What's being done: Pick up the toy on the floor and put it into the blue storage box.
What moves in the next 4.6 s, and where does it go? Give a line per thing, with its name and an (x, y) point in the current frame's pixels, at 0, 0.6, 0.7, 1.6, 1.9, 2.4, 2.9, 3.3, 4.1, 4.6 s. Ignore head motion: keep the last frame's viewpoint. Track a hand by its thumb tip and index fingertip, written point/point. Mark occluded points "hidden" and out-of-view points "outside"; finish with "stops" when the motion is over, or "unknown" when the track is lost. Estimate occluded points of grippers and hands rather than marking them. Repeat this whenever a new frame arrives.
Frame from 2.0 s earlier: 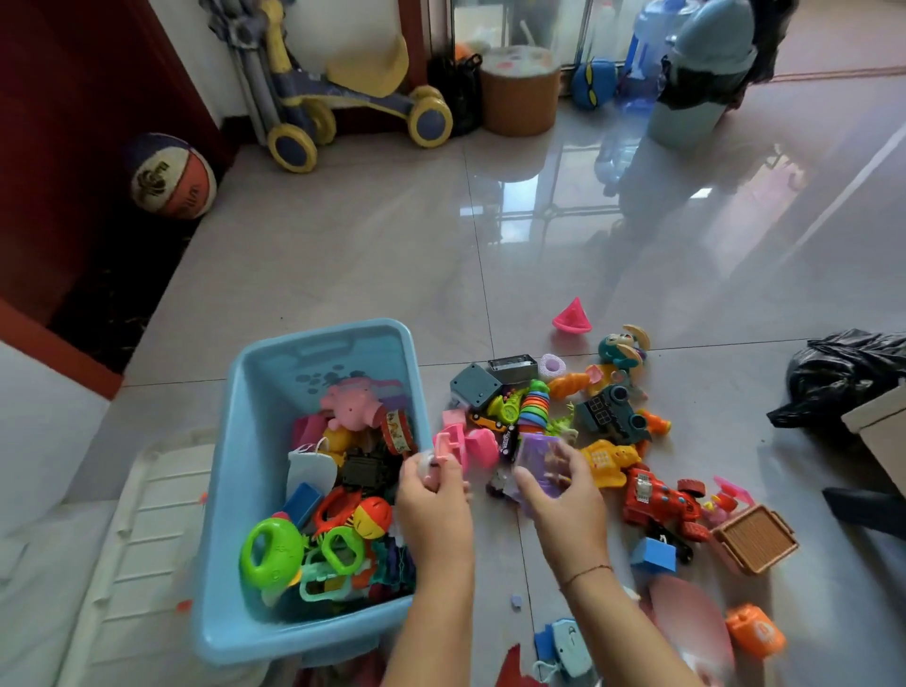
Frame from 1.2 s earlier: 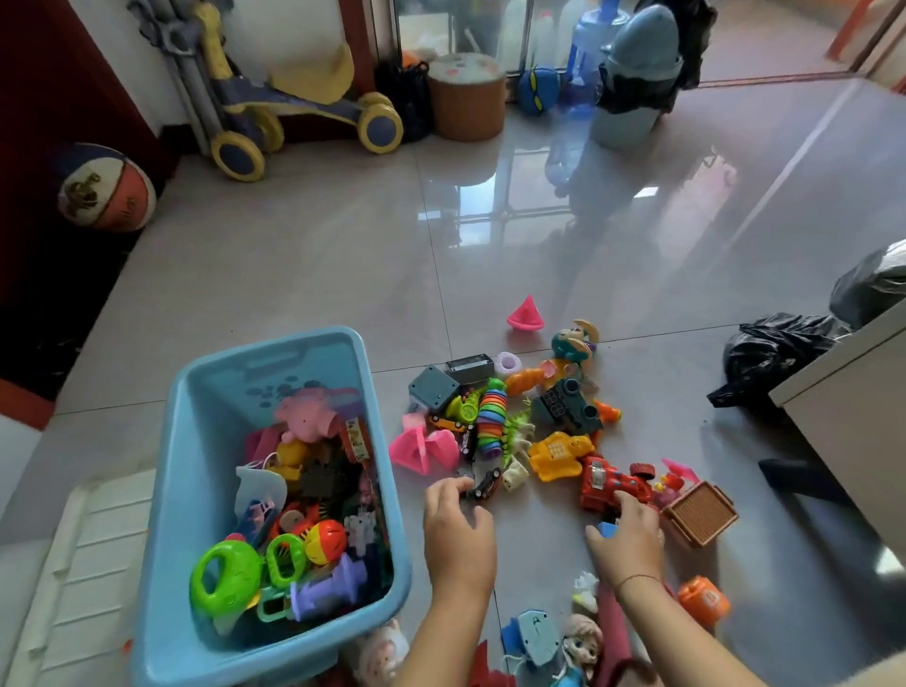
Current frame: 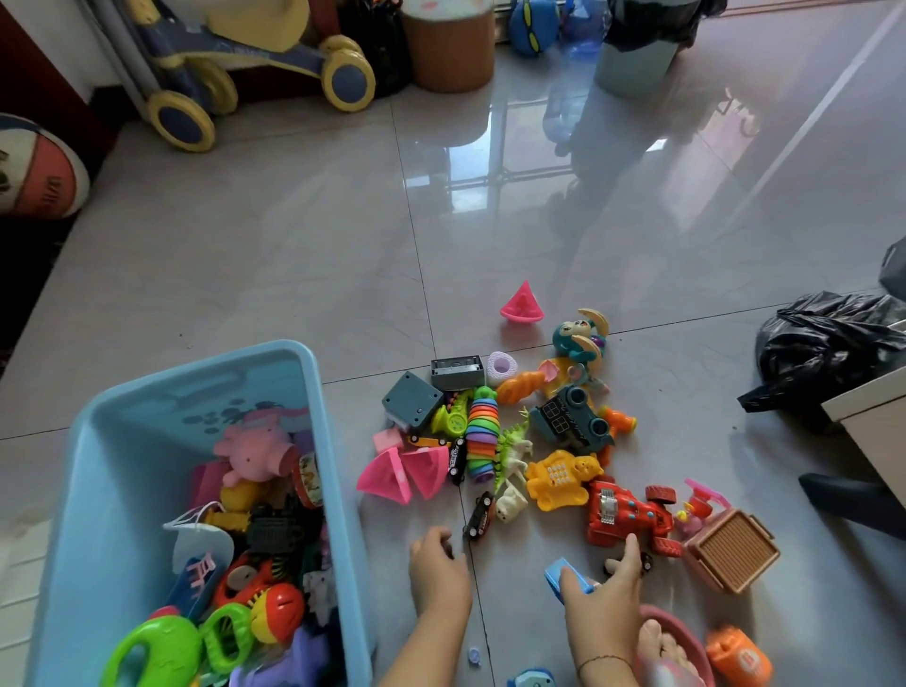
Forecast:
blue block toy: (566, 578) (287, 600) (198, 681) stops
brown toy car: (480, 516) (480, 516) (480, 515) (479, 513) (483, 501) (264, 493) (203, 591) stops
yellow toy phone: (561, 479) (561, 479) (561, 479) (546, 484) (541, 484) (347, 510) (263, 547) stops
red toy vehicle: (630, 516) (630, 516) (630, 516) (630, 516) (630, 516) (630, 516) (630, 516) (622, 524) (551, 528) (478, 490)
small cream toy: (510, 503) (510, 503) (510, 503) (510, 503) (510, 503) (510, 503) (510, 503) (510, 503) (504, 517) (378, 487)
left hand: (453, 557)/(451, 532) (166, 543)/(141, 520) (240, 534)/(215, 503) (489, 516)/(474, 500) (490, 524)/(484, 495) (226, 572)/(204, 536) (313, 596)/(260, 550) (508, 544)/(484, 487) (496, 528)/(498, 501) (400, 505)/(371, 462)
right hand: (565, 571)/(626, 532) (305, 575)/(315, 534) (380, 563)/(400, 517) (572, 550)/(567, 484) (566, 518)/(563, 488) (351, 567)/(343, 537) (375, 616)/(402, 512) (594, 544)/(636, 487) (513, 593)/(543, 531) (442, 542)/(476, 479)

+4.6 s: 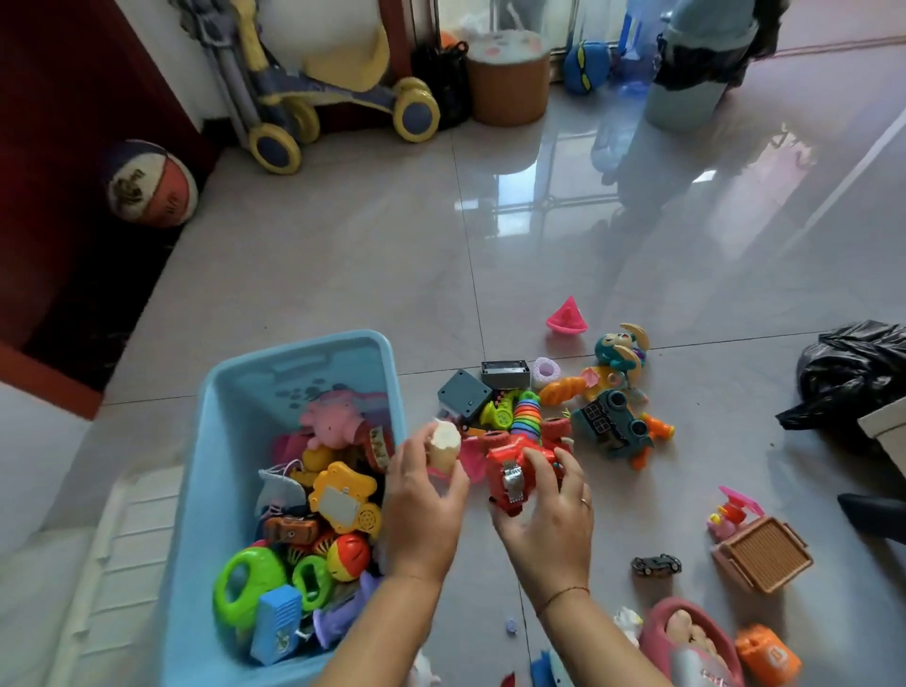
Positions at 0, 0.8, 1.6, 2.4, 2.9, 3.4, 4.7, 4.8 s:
red toy vehicle: (521, 466) (341, 405) stops
pink pyramid toy: hidden hidden (426, 455) (493, 462) (243, 483) (249, 505) stops
green toy dinosaur: (548, 444) (548, 444) (546, 449) (584, 509) (283, 400) (284, 449) stops
rainbow caterpillar toy: (527, 415) (527, 415) (527, 415) (527, 415) (527, 415) (527, 415) (539, 438) (490, 417)
pink dice cube: (435, 430) (435, 430) (435, 430) (435, 430) (435, 430) (435, 430) (425, 426) (355, 444)
left hand: (460, 461)/(438, 424) (244, 448)/(211, 428) (480, 453)/(428, 425) (506, 457)/(474, 415) (229, 473)/(159, 479) (424, 432)/(398, 399) (427, 402)/(418, 395) (349, 423)/(335, 412)
right hand: (490, 502)/(522, 450) (393, 469)/(368, 403) (531, 466)/(559, 411) (568, 516)/(581, 488) (261, 411)/(301, 351) (492, 440)/(508, 407) (526, 419)/(553, 399) (468, 399)/(494, 376)

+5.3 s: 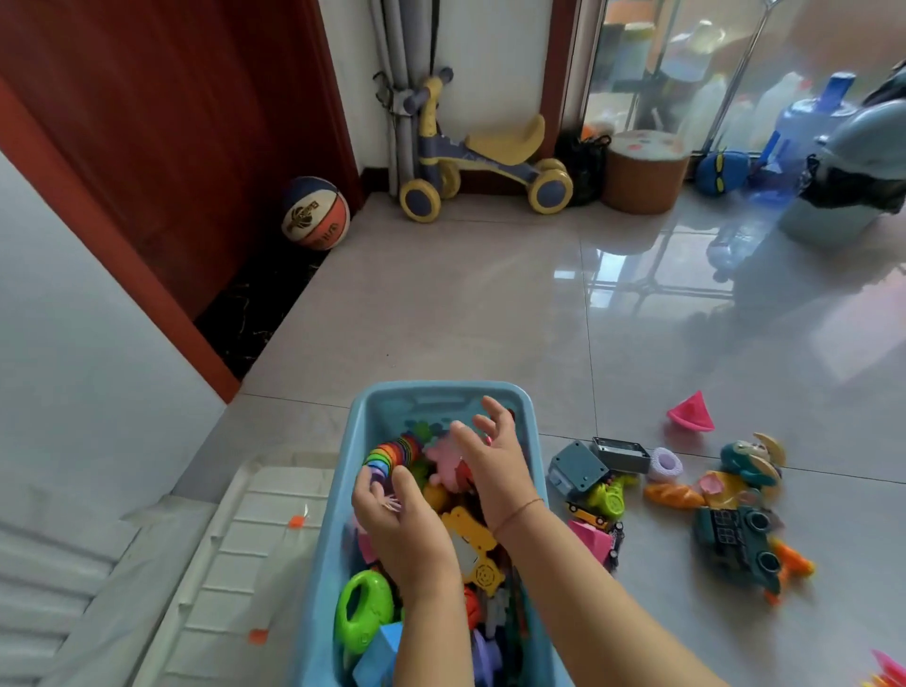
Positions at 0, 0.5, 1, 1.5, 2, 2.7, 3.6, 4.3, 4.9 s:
pink pyramid toy: (592, 541) (592, 541) (595, 539) (628, 554) (449, 472) (399, 476) stops
pink dice cube: (436, 514) (372, 532) stops
black and white toy car: (614, 545) (614, 545) (619, 533) (649, 634) (603, 495) (439, 431) stops
yellow and black toy car: (590, 517) (590, 517) (590, 517) (590, 517) (590, 517) (615, 537) (612, 548) (406, 439) (406, 439)
lime green toy trumpet: (606, 497) (606, 497) (606, 497) (606, 497) (606, 497) (606, 497) (663, 550) (429, 436) (429, 436)
left hand: (393, 467)/(364, 460) (610, 500)/(590, 475) (611, 545)/(583, 493) (653, 554)/(632, 513) (492, 468)/(449, 442) (639, 520)/(614, 481) (642, 531)/(633, 521) (498, 428)/(463, 404) (604, 486)/(560, 434)
right hand: (453, 422)/(477, 394) (648, 519)/(665, 501) (614, 526)/(623, 518) (647, 630)/(661, 626) (625, 525)/(640, 513) (628, 510)/(644, 484) (651, 545)/(668, 526) (547, 437)/(548, 409) (619, 474)/(620, 430)

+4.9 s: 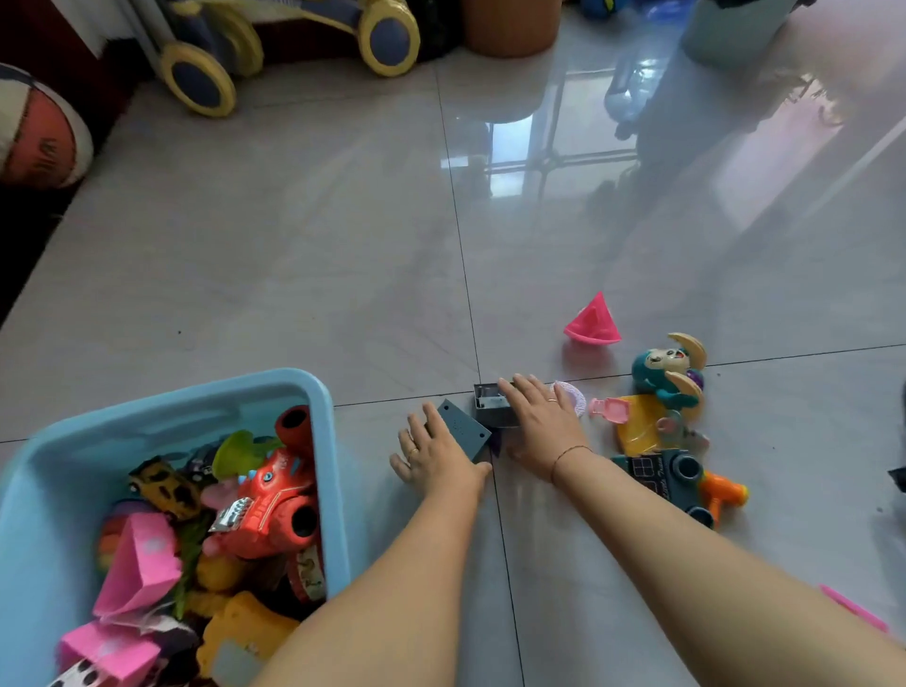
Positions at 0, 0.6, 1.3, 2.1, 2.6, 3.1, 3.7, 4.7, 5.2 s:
grey-blue square toy box: (462, 429) (434, 507) (445, 515) outside outside outside stops
dark grey rectangular toy box: (495, 404) (482, 420) (506, 464) (515, 531) outside stops
small purple toy eggplant: (495, 442) (495, 442) (495, 442) (495, 442) (495, 442) (495, 442) (495, 442) (600, 629) (308, 562)
teal toy train: (668, 482) (668, 482) (668, 482) (668, 482) (668, 482) (668, 482) (646, 485) (635, 525) (550, 551)
left hand: (485, 459)/(420, 402) (471, 518)/(394, 502) (478, 523)/(400, 511) outside outside (563, 667)/(520, 584) (517, 618)/(529, 587) (609, 633)/(598, 610) (270, 628)/(258, 576)
right hand: (504, 435)/(501, 375) (474, 444)/(494, 401) (499, 494)/(518, 463) (454, 611)/(483, 556) outside (655, 554)/(719, 506) (615, 508)/(667, 447) (613, 547)/(661, 479) (529, 592)/(594, 487)

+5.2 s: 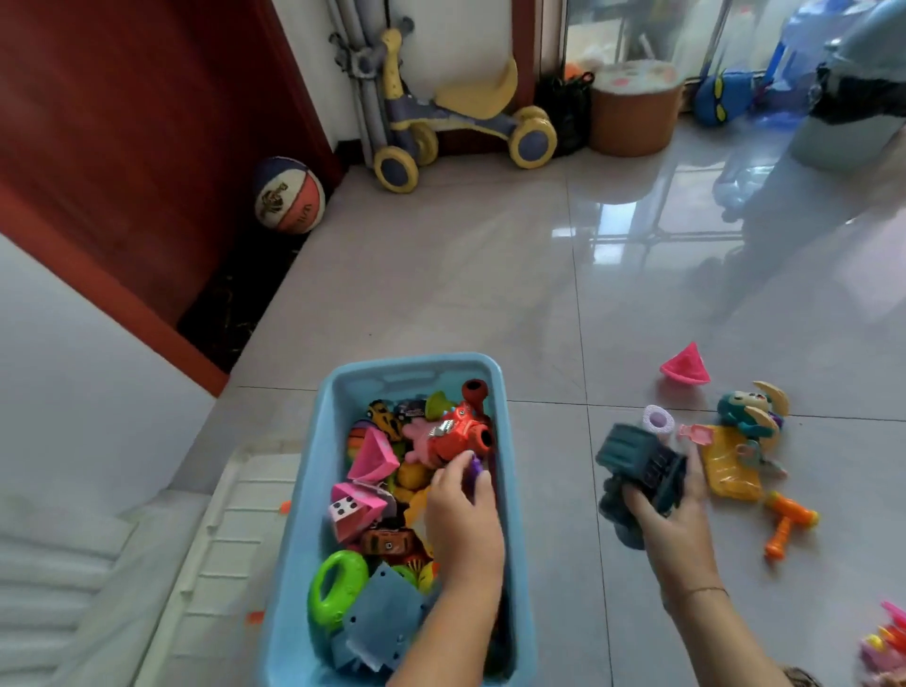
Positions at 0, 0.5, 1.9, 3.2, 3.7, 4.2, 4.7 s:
small purple toy eggplant: (476, 467) (319, 489) hidden hidden hidden hidden hidden
teal toy train: (640, 479) (379, 414) (384, 420) stops
orange toy bread: (662, 471) (662, 471) (662, 462) hidden hidden (358, 664) (414, 655)
lavender ring toy: (657, 422) (657, 422) (657, 422) (590, 469) (426, 402) (336, 487) (336, 487)
flat yellow toy slab: (731, 462) (731, 462) (717, 448) (720, 529) (548, 454) (455, 569) (455, 569)
small pink toy chair: (695, 433) (695, 433) (695, 433) (682, 506) (531, 419) (449, 546) hidden
left hand: (481, 467)/(471, 446) (332, 477)/(316, 474) (678, 468)/(648, 419) (593, 504)/(610, 474) (472, 433)/(459, 385) (404, 573)/(381, 525) outside
right hand: (625, 490)/(673, 434) (390, 430)/(403, 378) (688, 457)/(742, 431) (677, 507)/(689, 500) (527, 423)/(530, 402) (473, 566)/(503, 485) outside/(801, 675)

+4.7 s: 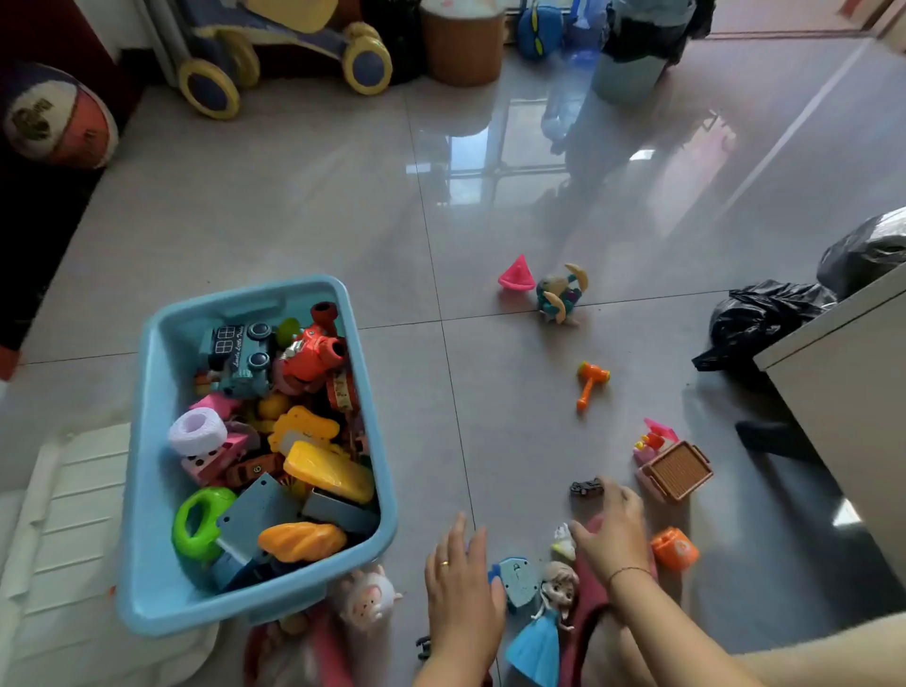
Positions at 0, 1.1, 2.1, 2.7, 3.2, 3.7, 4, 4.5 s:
doll in blue dress: (545, 620) (519, 584) (525, 526) (293, 458) (283, 435) stops
red winged toy: hidden (457, 593) (476, 534) (167, 494) (187, 484) stops
white round animal toy: (365, 596) (365, 596) (365, 596) (365, 596) (365, 596) (394, 591) (401, 585) (410, 568)
light blue keychain toy: (514, 579) (514, 579) (514, 579) (514, 579) (514, 579) (462, 516) (462, 513) (467, 511)
left hand: (507, 591)/(486, 527) (467, 602)/(452, 571) (500, 555)/(475, 511) (260, 454)/(224, 426) (462, 594)/(453, 545) (408, 590)/(368, 562) (421, 587)/(373, 556) (428, 572)/(389, 545)
right hand: (571, 525)/(596, 480) (503, 561)/(526, 515) (516, 519)/(514, 502) (390, 413)/(401, 384) (463, 553)/(485, 508) (462, 551)/(471, 519) (468, 535)/(474, 526) (473, 513)/(479, 519)

